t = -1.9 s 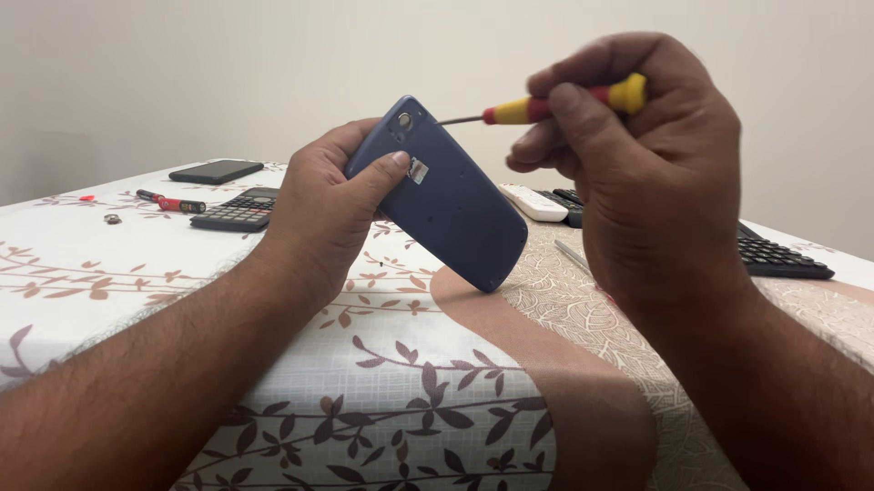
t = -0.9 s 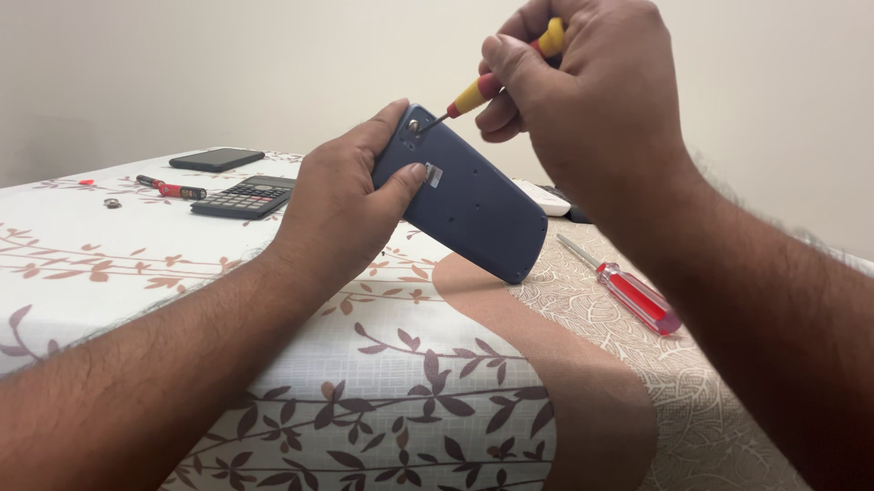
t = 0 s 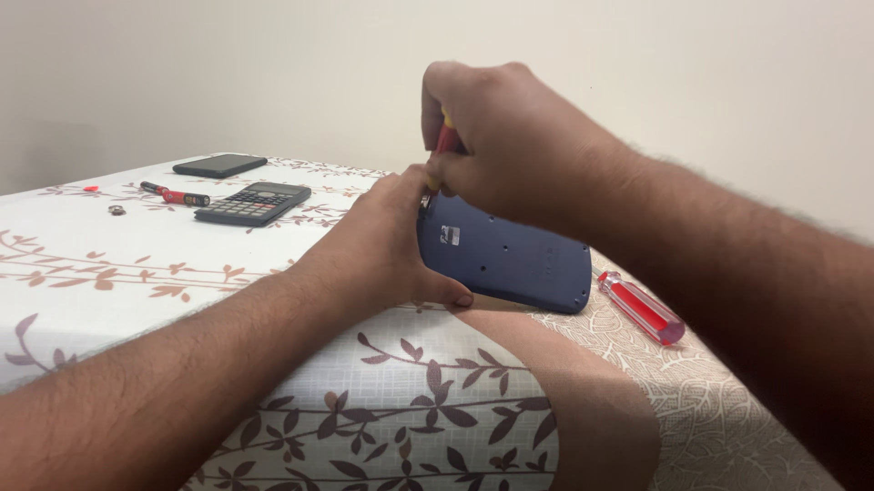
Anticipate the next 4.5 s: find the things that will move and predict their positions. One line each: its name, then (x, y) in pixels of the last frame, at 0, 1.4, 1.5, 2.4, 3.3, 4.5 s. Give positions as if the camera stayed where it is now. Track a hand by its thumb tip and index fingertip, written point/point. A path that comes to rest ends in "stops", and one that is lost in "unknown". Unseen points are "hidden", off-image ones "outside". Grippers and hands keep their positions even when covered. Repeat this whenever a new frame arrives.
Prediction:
blue calculator back cover: (503, 254) (451, 172) (429, 175) (398, 216) (328, 172) (340, 219)
white calculator with green circuit board: hidden (486, 273) (486, 273) (486, 273) (482, 265) (456, 229)
yellow and red screwdriver: (445, 139) (554, 152) (535, 142) (507, 163) (530, 236) (516, 238)
left hand: (474, 306)/(440, 180) (401, 159)/(368, 217) (377, 149)/(360, 217) (382, 186)/(386, 186) (302, 164)/(304, 174) (373, 151)/(379, 170)
right hand: (438, 169)/(447, 140) (507, 161)/(501, 139) (494, 143)/(487, 143) (469, 165)/(466, 171) (489, 283)/(488, 237) (452, 263)/(490, 217)

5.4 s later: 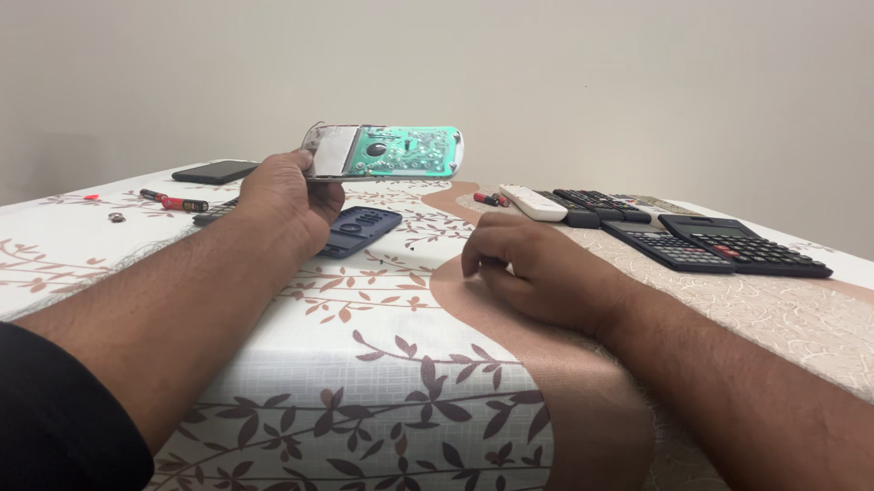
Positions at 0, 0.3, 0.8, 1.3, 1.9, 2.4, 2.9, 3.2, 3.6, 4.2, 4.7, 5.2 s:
white calculator with green circuit board: (382, 153) (418, 210) (468, 214) (481, 202) (488, 212) (485, 209) (478, 204) (479, 205) (480, 206) (480, 209) (488, 198) (459, 176)
left hand: (303, 154)/(311, 156) (366, 140)/(370, 133) (456, 174)/(463, 139) (471, 210)/(465, 176) (474, 210)/(481, 200) (460, 201)/(479, 196) (454, 224)/(449, 175) (450, 239)/(451, 174) (463, 238)/(461, 172) (464, 226)/(460, 169) (448, 200)/(445, 156) (380, 114)/(416, 139)
right hand: (488, 260)/(484, 259) (492, 230)/(484, 207) (480, 253)/(528, 126) (487, 252)/(547, 124) (499, 229)/(552, 128) (518, 215)/(543, 129) (525, 215)/(534, 132) (528, 218)/(531, 140) (531, 216)/(538, 138) (526, 223)/(547, 132) (558, 184)/(546, 189) (523, 222)/(514, 223)

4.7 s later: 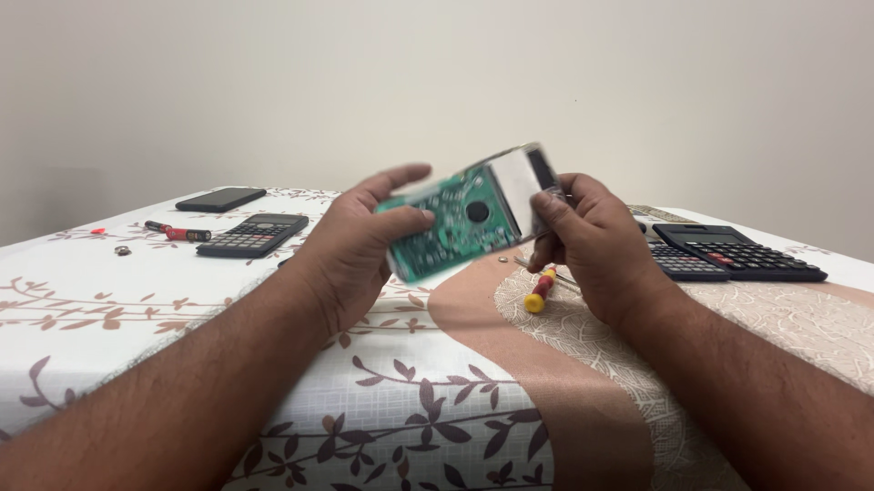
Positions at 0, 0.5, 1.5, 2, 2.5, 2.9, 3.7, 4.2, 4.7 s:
white calculator with green circuit board: (471, 214) (442, 194) (465, 199) (442, 206) (452, 222) (444, 222) (454, 220) (461, 219) (441, 244)
left hand: (433, 218)/(430, 174) (363, 138)/(400, 158) (441, 222)/(406, 141) (424, 160)/(484, 190) (450, 226)/(448, 158) (446, 224)/(447, 165) (454, 226)/(453, 173) (462, 227)/(459, 180) (425, 184)/(446, 187)
right hand: (540, 196)/(530, 201) (508, 234)/(500, 236) (485, 236)/(479, 205) (460, 265)/(457, 174) (482, 236)/(490, 142) (491, 224)/(503, 166) (500, 189)/(504, 168) (497, 158)/(485, 181) (482, 186)/(487, 136)

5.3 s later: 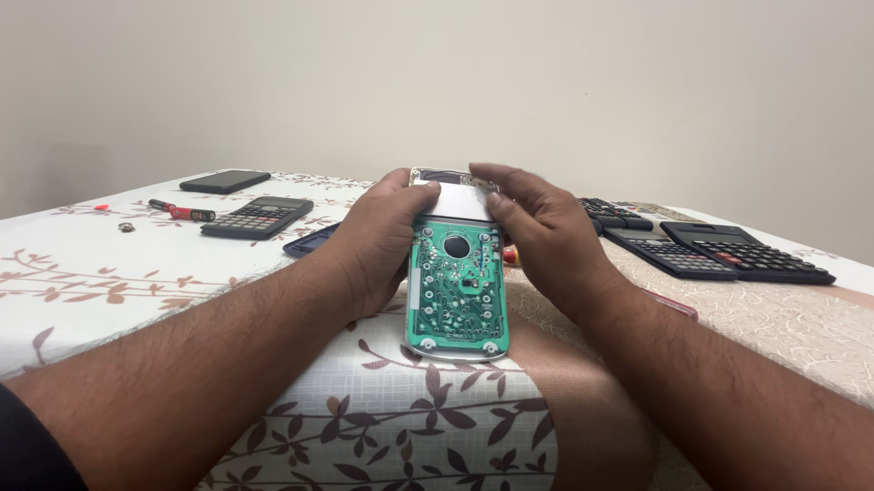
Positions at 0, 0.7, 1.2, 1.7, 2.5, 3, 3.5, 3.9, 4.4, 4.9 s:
white calculator with green circuit board: (456, 262) (504, 232) (498, 233) (492, 234) (497, 229) (516, 216) (440, 198) (364, 154) (302, 66) (249, 40)
left hand: (433, 186)/(444, 193) (475, 191)/(477, 197) (468, 201)/(475, 197) (468, 198)/(475, 195) (478, 190)/(490, 181) (477, 197)/(493, 205) (406, 169)/(423, 171) (320, 114)/(346, 120) (249, 83)/(285, 96) (239, 68)/(238, 60)
right hand: (493, 194)/(477, 165) (534, 213)/(527, 201) (547, 231)/(533, 214) (509, 251)/(515, 250) (509, 231)/(504, 218) (522, 177)/(512, 181) (465, 180)/(443, 192) (389, 130)/(374, 141) (328, 55)/(306, 70) (274, 22)/(253, 43)

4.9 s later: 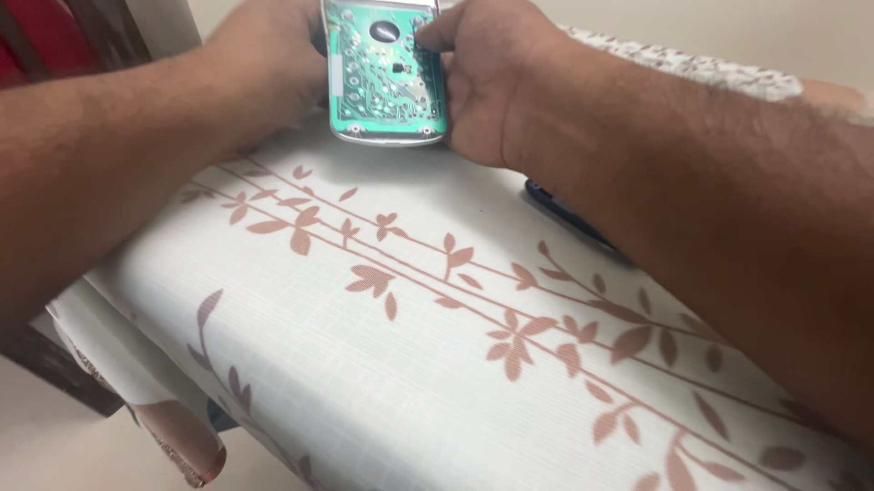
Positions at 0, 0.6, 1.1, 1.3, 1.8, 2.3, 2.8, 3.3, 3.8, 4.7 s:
white calculator with green circuit board: (386, 48) (339, 141) (290, 281) (165, 284) (141, 260) (192, 276) (207, 271) (290, 269) (481, 313) (595, 372)
silver button cell battery: hidden hidden hidden hidden hidden hidden hidden (382, 205) (554, 217) (644, 245)
left hand: (368, 83)/(364, 70) (280, 75)/(308, 103) (260, 236)/(280, 230) (114, 237)/(143, 260) (99, 212)/(123, 225) (157, 234)/(174, 234) (168, 228)/(184, 227) (272, 237)/(300, 211) (482, 298)/(468, 227) (614, 368)/(581, 253)
right hand: (425, 22)/(389, 50) (373, 129)/(346, 132) (333, 255)/(340, 277) (337, 229)/(341, 242) (280, 240)/(252, 226) (288, 258)/(265, 249) (307, 259)/(293, 253) (384, 206)/(383, 195) (572, 222)/(569, 208) (664, 243)/(668, 227)

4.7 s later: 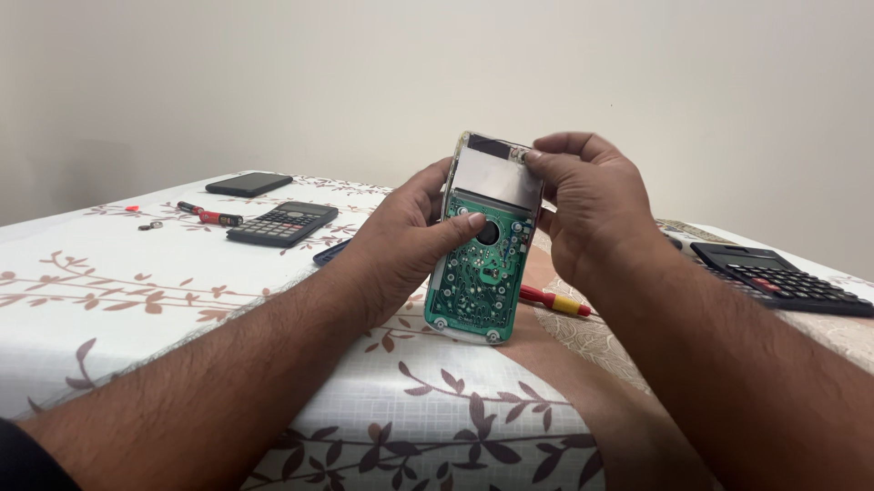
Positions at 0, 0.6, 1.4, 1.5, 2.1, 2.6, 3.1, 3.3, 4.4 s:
blue calculator back cover: (330, 254) (330, 254) (330, 254) (330, 254) (330, 254) (330, 254) (330, 254) (330, 254) (515, 216)
white calculator with green circuit board: (483, 237) (491, 244) (513, 237) (517, 238) (531, 241) (530, 244) (413, 201) (377, 189) (339, 176)
silver button cell battery: (522, 155) (532, 158) (558, 145) (564, 144) (580, 152) hidden hidden hidden hidden
left hand: (484, 218)/(479, 162) (488, 229)/(484, 173) (512, 224)/(505, 157) (517, 224)/(517, 159) (525, 221)/(519, 168) (526, 216)/(519, 168) (372, 178)/(392, 163) (323, 169)/(341, 156) (299, 178)/(300, 154)
right hand: (532, 150)/(538, 143) (542, 154)/(537, 142) (564, 133)/(555, 136) (572, 132)/(563, 136) (615, 125)/(569, 136) (690, 172)/(644, 162) (579, 222)/(567, 203) (581, 224)/(566, 206) (568, 185)/(563, 185)

